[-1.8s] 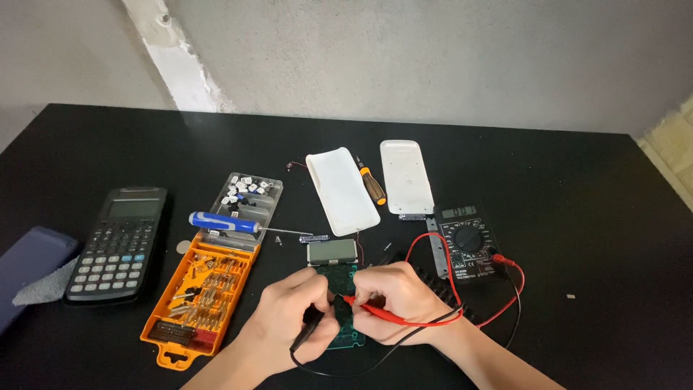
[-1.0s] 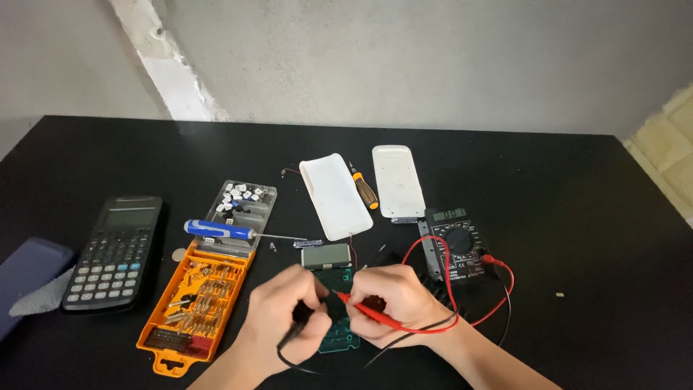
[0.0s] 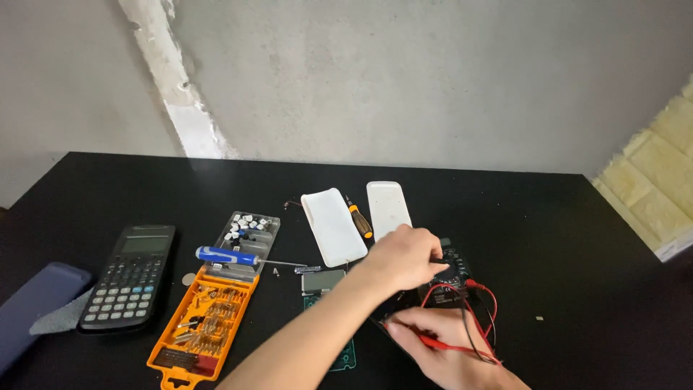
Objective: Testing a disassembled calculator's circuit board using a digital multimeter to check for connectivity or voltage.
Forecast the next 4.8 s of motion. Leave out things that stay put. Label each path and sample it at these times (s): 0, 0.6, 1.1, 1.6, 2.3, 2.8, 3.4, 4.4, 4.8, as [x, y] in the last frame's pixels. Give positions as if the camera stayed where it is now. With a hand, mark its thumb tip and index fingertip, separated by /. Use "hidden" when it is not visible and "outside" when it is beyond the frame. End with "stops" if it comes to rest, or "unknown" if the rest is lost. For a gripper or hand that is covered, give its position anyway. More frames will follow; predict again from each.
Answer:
red multimeter probe: [427, 340] [436, 336] [442, 326] [401, 319] [356, 307] [342, 316] stops
black multimeter probe: [431, 261] [437, 268] [432, 270] [347, 289] [267, 321] [268, 317] [283, 324] stops
left hand: [446, 264]/[439, 264] [439, 273]/[437, 265] [443, 272]/[441, 265] [374, 278]/[345, 268] [300, 304]/[295, 307] [301, 306]/[292, 310] [299, 317]/[299, 317] [304, 321]/[301, 319] [304, 321]/[303, 319]
right hand: [391, 323]/[382, 320] [422, 324]/[414, 317] [428, 314]/[410, 304] [374, 302]/[371, 300] [342, 306]/[351, 306] [325, 309]/[343, 314] stops

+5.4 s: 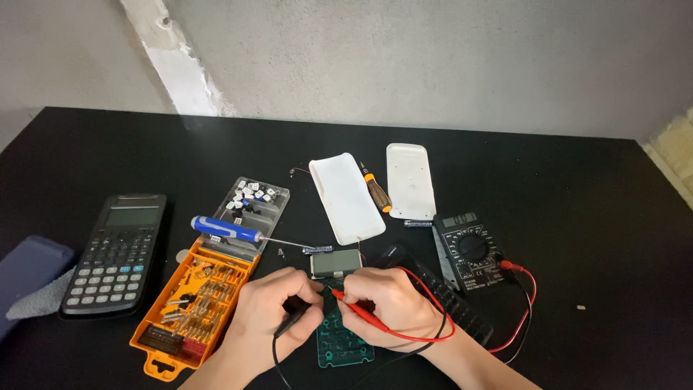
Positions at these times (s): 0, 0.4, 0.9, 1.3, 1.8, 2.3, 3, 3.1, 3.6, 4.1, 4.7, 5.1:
red multimeter probe: [360, 310] [360, 310] [377, 287] [374, 283] [392, 294] [389, 289] [387, 290] [387, 290] [389, 282] [359, 301] [363, 308] [363, 305]
black multimeter probe: [295, 316] [295, 316] [293, 311] [281, 310] [311, 304] [321, 303] [321, 301] [320, 300] [308, 290] [284, 265] [302, 286] [301, 284]
left hand: [317, 308]/[315, 310] [317, 308]/[315, 310] [317, 305]/[315, 307] [316, 297]/[306, 303] [349, 322]/[339, 322] [356, 318]/[346, 320] [356, 317]/[345, 319] [356, 317]/[345, 319] [327, 290]/[331, 309] [289, 253]/[289, 251] [312, 276]/[303, 246] [315, 281]/[306, 256]
right hand: [343, 302]/[366, 308] [342, 302]/[366, 307] [347, 287]/[363, 295] [348, 284]/[360, 295] [362, 289]/[400, 301] [361, 288]/[394, 300] [358, 288]/[392, 301] [357, 291]/[392, 301] [361, 280]/[382, 300] [343, 308]/[339, 318] [343, 309]/[364, 317] [344, 308]/[362, 317]

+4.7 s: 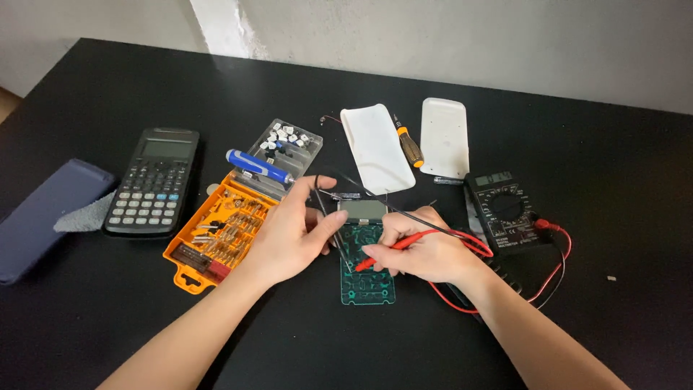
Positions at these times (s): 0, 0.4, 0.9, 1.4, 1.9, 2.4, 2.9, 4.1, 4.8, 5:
red multimeter probe: [390, 250] [390, 248] [392, 248] [389, 250] [391, 248] [392, 245] [391, 247] [398, 242] [397, 242] [401, 230]
black multimeter probe: [330, 224] [329, 223] [331, 223] [330, 224] [332, 223] [333, 227] [331, 224] [331, 221] [330, 221] [318, 214]
left hand: [341, 214]/[333, 187] [344, 220]/[335, 197] [342, 220]/[333, 199] [343, 220]/[335, 201] [344, 221]/[335, 203] [345, 222]/[336, 204] [344, 221]/[334, 204] [344, 222]/[331, 205] [343, 219]/[330, 203] [331, 206]/[318, 192]
right hand: [370, 250]/[390, 259] [371, 249]/[388, 258] [373, 248]/[389, 257] [373, 249]/[388, 255] [372, 251]/[388, 256] [372, 247]/[389, 252] [371, 250]/[388, 255] [376, 240]/[395, 255] [377, 239]/[396, 252] [381, 225]/[397, 242]

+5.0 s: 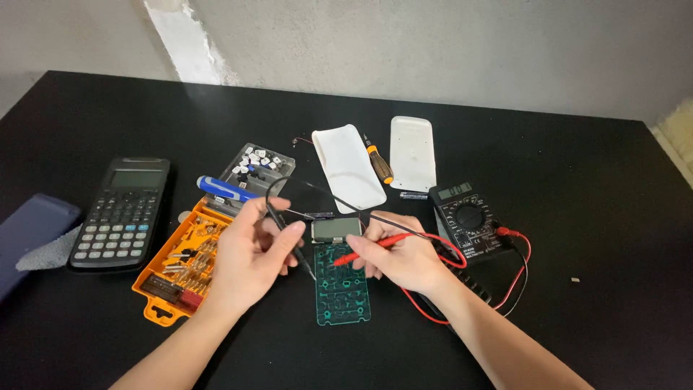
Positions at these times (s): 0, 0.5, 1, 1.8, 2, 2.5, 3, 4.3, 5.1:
black multimeter probe: [289, 237] [274, 267] [282, 272] [278, 267] [275, 265] [282, 272] [284, 274] stops
left hand: [301, 229]/[289, 216] [315, 249]/[297, 255] [319, 259]/[296, 268] [314, 255]/[292, 266] [311, 251]/[291, 264] [321, 260]/[297, 269] [321, 261]/[299, 269] [324, 266]/[303, 271] [326, 265]/[303, 271]
right hand: [352, 245]/[368, 260] [349, 244]/[372, 264] [349, 246]/[374, 265] [353, 242]/[375, 262] [357, 239]/[377, 261] [358, 242]/[376, 262] [358, 241]/[375, 260] [360, 241]/[382, 263] [361, 241]/[383, 263]

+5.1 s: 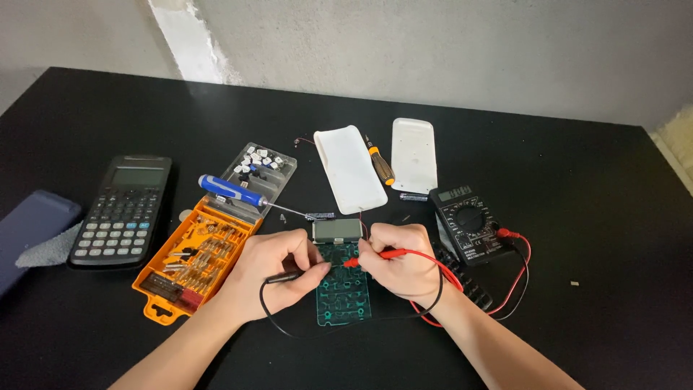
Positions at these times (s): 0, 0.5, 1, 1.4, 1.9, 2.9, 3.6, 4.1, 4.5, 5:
red multimeter probe: [377, 257] [382, 246] [375, 250] [375, 250] [375, 247] [377, 222] [365, 229] stops
black multimeter probe: [289, 275] [289, 276] [300, 261] [297, 267] [298, 268] [299, 225] stops
left hand: [328, 266]/[305, 271] [327, 265]/[305, 270] [320, 255]/[319, 253] [319, 259]/[324, 260] [317, 260]/[322, 260] [309, 238]/[310, 222] [319, 245]/[306, 219] [322, 244]/[305, 225] stops
right hand: [363, 242]/[385, 264] [365, 230]/[381, 257] [359, 235]/[375, 258] [358, 235]/[375, 258] [356, 234]/[367, 251] [370, 219]/[361, 226] [353, 228]/[356, 247] stops

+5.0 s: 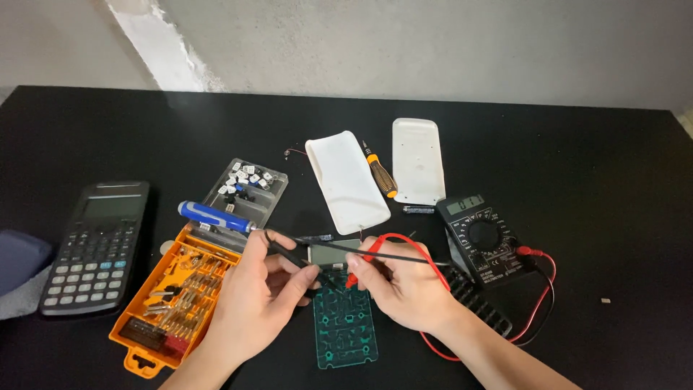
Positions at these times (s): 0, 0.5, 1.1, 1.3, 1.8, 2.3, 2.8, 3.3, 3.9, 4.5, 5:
red multimeter probe: [367, 259] [367, 260] [367, 261] [366, 261] [367, 261] [367, 267] [366, 282] stops
black multimeter probe: [291, 257] [294, 259] [294, 257] [294, 257] [294, 256] [294, 259] [316, 290] stops
left hand: [315, 275]/[296, 255] [316, 275]/[298, 253] [318, 275]/[297, 254] [318, 274]/[298, 254] [318, 273]/[298, 254] [319, 279]/[300, 256] [332, 304]/[309, 285] [333, 306]/[311, 286] [332, 306]/[314, 284] [332, 306]/[319, 281] [334, 305]/[309, 289]
right hand: [353, 260]/[356, 278] [355, 262]/[361, 286] [354, 263]/[362, 288] [353, 263]/[363, 289] [354, 263]/[361, 288] [353, 267]/[364, 295] [348, 281]/[361, 305] stops

